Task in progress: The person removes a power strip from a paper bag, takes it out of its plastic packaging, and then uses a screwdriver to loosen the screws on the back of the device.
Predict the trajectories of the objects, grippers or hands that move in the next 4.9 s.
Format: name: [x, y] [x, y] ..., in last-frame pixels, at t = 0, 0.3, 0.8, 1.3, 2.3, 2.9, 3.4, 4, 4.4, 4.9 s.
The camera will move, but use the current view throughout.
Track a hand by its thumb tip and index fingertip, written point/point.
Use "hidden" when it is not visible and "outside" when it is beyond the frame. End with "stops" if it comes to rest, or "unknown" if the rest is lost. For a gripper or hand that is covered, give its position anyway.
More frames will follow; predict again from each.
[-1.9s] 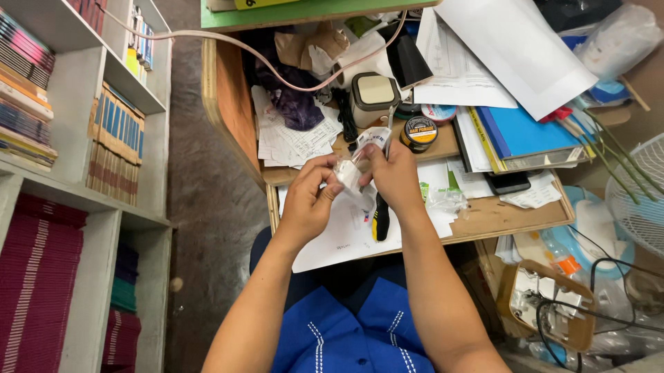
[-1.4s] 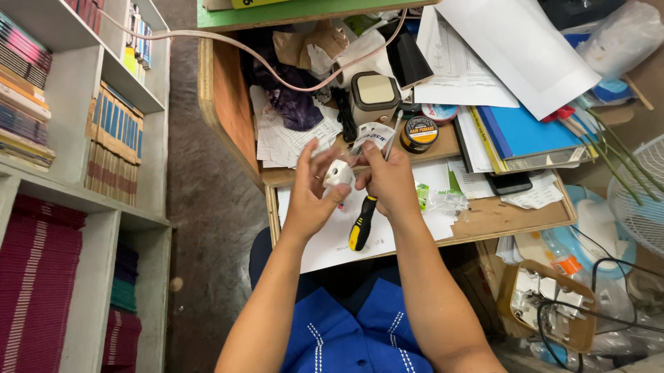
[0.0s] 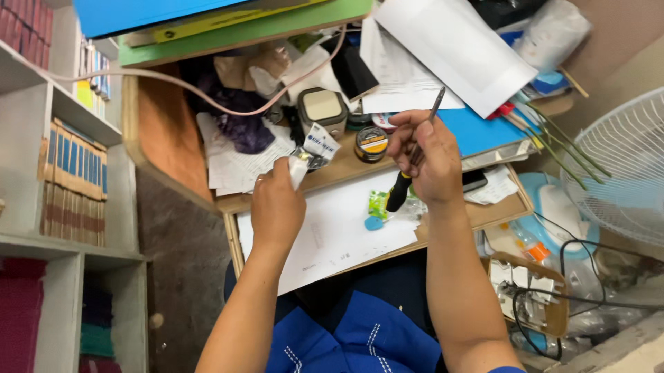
white power strip: [297, 171] [308, 180] [349, 191] [341, 194] [284, 205] [253, 212] [255, 217] [289, 220] [288, 225] [300, 224]
clear plastic packaging with white header: [316, 148] [338, 154] [373, 169] [363, 175] [302, 180] [259, 182] [268, 185] [304, 187] [303, 187] [317, 191]
black and yellow screwdriver: [403, 184] [407, 178] [417, 179] [421, 181] [384, 180] [301, 169] [279, 158] stops
green and clear plastic wrapper: [392, 206] [392, 206] [392, 206] [392, 206] [392, 206] [392, 206] [392, 206] [392, 206] [425, 214] [557, 276]
left hand: [293, 190]/[288, 168] [318, 198]/[311, 176] [365, 205]/[356, 187] [353, 209]/[344, 188] [303, 211]/[293, 198] [273, 214]/[266, 203] [278, 222]/[273, 214] [309, 229]/[305, 223] [313, 229]/[305, 211] [319, 226]/[312, 204]
right hand: [426, 122]/[396, 119] [430, 134]/[404, 126] [429, 163]/[412, 156] [426, 163]/[410, 159] [381, 159]/[365, 144] [298, 189]/[292, 156] [307, 181]/[302, 166] [415, 221]/[403, 202] [453, 225]/[443, 215] [538, 301]/[547, 270]

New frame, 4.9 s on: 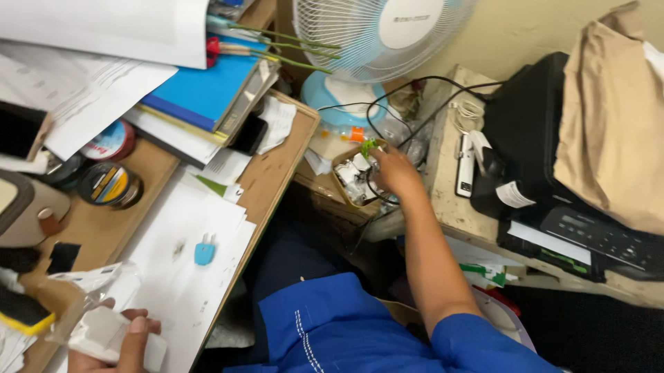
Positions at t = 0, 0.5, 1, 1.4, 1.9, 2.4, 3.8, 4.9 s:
white power strip: [114, 338] outside outside outside outside outside [55, 297] [127, 331]
clear plastic packaging with white header: [99, 288] [36, 329] outside outside outside outside outside outside
green and clear plastic wrapper: [372, 149] [361, 159] stops
left hand: [139, 317]/[112, 302] [105, 353]/[90, 351] outside outside outside outside outside outside
right hand: [376, 178]/[365, 150] [195, 256]/[173, 252] [148, 280]/[131, 280] outside outside [53, 337]/[35, 354] [118, 244]/[75, 215] [119, 307]/[84, 300]

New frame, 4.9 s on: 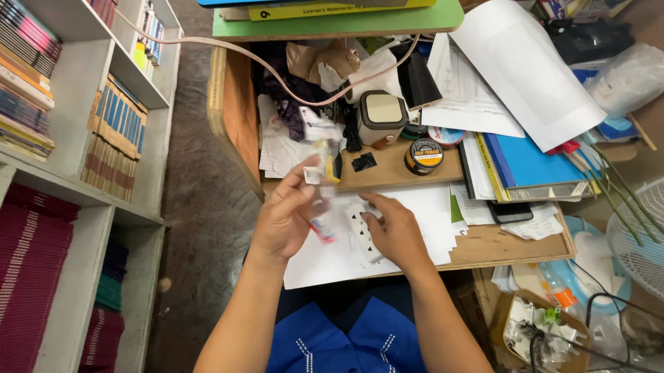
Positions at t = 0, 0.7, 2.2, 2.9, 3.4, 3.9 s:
clear plastic packaging with white header: [320, 176] [391, 162] [421, 184] [573, 356] [571, 357] [598, 354]
left hand: [308, 191]/[318, 160] [358, 202]/[347, 179] [365, 260]/[352, 198] [363, 260]/[359, 198] unknown
right hand: [366, 215]/[360, 194] [395, 202]/[400, 184] [434, 225]/[449, 216] [560, 358]/[555, 369] [535, 349]/[528, 357] [539, 319]/[527, 326]

